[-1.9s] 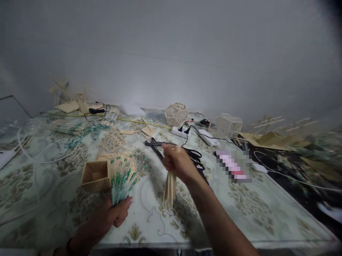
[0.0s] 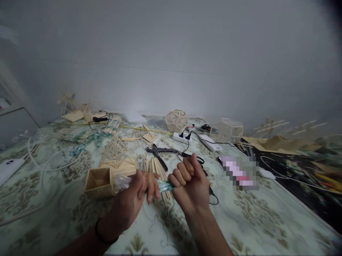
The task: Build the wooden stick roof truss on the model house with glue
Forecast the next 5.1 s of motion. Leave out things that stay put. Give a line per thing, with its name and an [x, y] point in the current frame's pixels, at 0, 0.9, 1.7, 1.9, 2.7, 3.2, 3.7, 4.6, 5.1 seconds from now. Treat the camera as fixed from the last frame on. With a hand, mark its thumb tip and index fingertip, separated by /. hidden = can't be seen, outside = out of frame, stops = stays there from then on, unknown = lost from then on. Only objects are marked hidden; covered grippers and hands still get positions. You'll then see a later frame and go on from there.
green-printed clear plastic wrappers: [159, 186] [154, 172] [146, 184] [149, 182] [154, 187] [156, 184] [151, 183] [151, 183] [154, 184]
left hand: [138, 167]/[140, 201] [145, 177]/[143, 177] [150, 190]/[147, 193] [152, 191]/[149, 193] [149, 191]/[149, 199] [156, 195]/[153, 200] [151, 189]/[149, 187] [148, 187]/[148, 179] [149, 189]/[141, 172]
right hand: [191, 151]/[192, 175] [148, 167]/[151, 164] [134, 196]/[139, 164] [145, 189]/[147, 185] [156, 208]/[155, 198] [151, 186]/[154, 192] [151, 178]/[161, 178] [156, 184]/[153, 186] [159, 186]/[160, 179]

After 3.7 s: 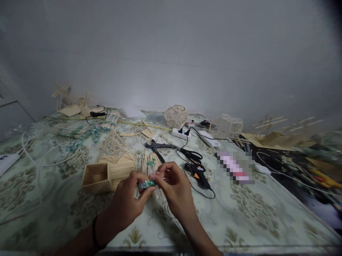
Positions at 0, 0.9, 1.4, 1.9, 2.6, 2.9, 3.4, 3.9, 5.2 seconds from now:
green-printed clear plastic wrappers: [149, 178] [150, 178] [152, 179] [156, 201] [154, 187] [153, 187] [153, 196] [149, 181] [140, 186]
left hand: [149, 184]/[147, 183] [146, 182]/[146, 174] [147, 185]/[139, 167] [146, 194]/[151, 183] [143, 184]/[153, 184] [143, 182]/[152, 182] [145, 183]/[154, 185] [149, 189]/[151, 178] [125, 188]/[127, 185]
right hand: [149, 173]/[160, 174] [155, 180]/[151, 181] [157, 181]/[159, 175] [156, 206]/[156, 192] [154, 186]/[158, 182] [153, 186]/[149, 184] [149, 201]/[148, 210] [150, 185]/[143, 186] [157, 180]/[157, 188]

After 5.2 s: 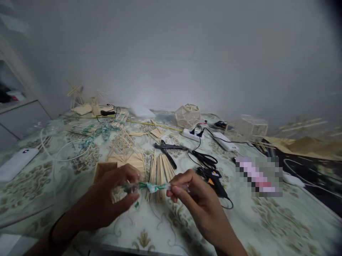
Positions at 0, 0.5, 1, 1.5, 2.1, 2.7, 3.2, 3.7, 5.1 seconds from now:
green-printed clear plastic wrappers: [150, 188] [98, 132] hidden hidden hidden hidden hidden hidden hidden
long wooden stick: hidden hidden hidden hidden [178, 176] [141, 133] [124, 129] [168, 142] [167, 165]
left hand: [135, 190]/[137, 187] [92, 134]/[91, 127] [89, 150]/[102, 144] [102, 165]/[110, 151] [123, 135]/[121, 135] [122, 135]/[122, 139] [117, 127]/[118, 130] [103, 129]/[105, 134] unknown
right hand: [170, 185]/[169, 192] [239, 134]/[232, 136] [210, 145]/[210, 147] [171, 172]/[174, 174] [178, 176]/[176, 179] [153, 136]/[153, 140] [130, 128]/[132, 131] [169, 143]/[171, 145] [177, 162]/[174, 163]

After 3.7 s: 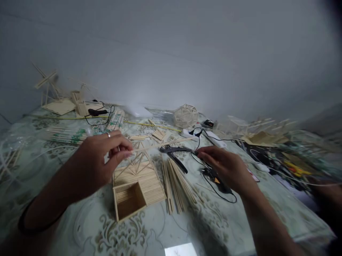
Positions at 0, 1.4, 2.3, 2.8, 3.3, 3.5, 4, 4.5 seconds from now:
long wooden stick: [193, 153] [193, 177] [182, 188] [183, 191] [186, 190] [184, 185] [190, 189] [190, 194]
right hand: [198, 155]/[195, 155] [204, 174]/[196, 173] [243, 197]/[233, 205] unknown

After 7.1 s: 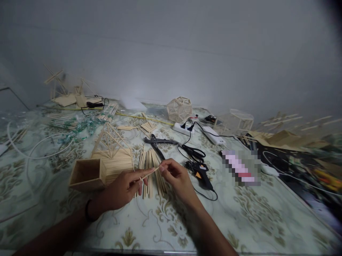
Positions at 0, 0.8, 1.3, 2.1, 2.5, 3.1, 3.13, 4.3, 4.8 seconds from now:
long wooden stick: [146, 175] [148, 172] [148, 172] [139, 168] [147, 175] [148, 174] [147, 174] [147, 176] [143, 174]
left hand: [143, 182]/[155, 171] [144, 177]/[149, 177] [144, 177]/[148, 176] [138, 181]/[142, 176] [145, 177]/[148, 184] [146, 176]/[142, 186] [145, 176]/[143, 186] [145, 178]/[142, 191] [143, 175]/[140, 184]
right hand: [160, 165]/[160, 168] [161, 164]/[161, 168] [160, 165]/[160, 168] [161, 164]/[160, 167] [167, 161]/[166, 166] [160, 165]/[161, 168] stops

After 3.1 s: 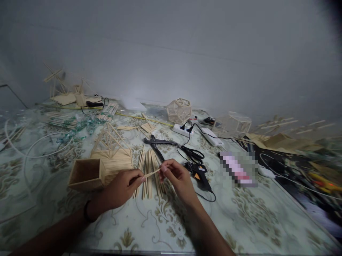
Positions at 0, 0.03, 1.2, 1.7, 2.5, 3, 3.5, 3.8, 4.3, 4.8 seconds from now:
long wooden stick: [148, 175] [147, 175] [146, 177] [142, 175] [143, 176] [138, 178] [138, 175] [128, 177] [132, 189] [167, 178]
short wooden stick piece: hidden hidden hidden hidden hidden hidden [137, 132] [141, 134] [147, 170] [148, 176]
left hand: [145, 177]/[142, 187] [145, 177]/[142, 187] [145, 179]/[142, 192] [143, 175]/[139, 185] [145, 177]/[142, 188] [146, 176]/[141, 189] [144, 173]/[141, 184] [139, 167]/[140, 173] [147, 176]/[147, 179] [148, 179]/[151, 180]

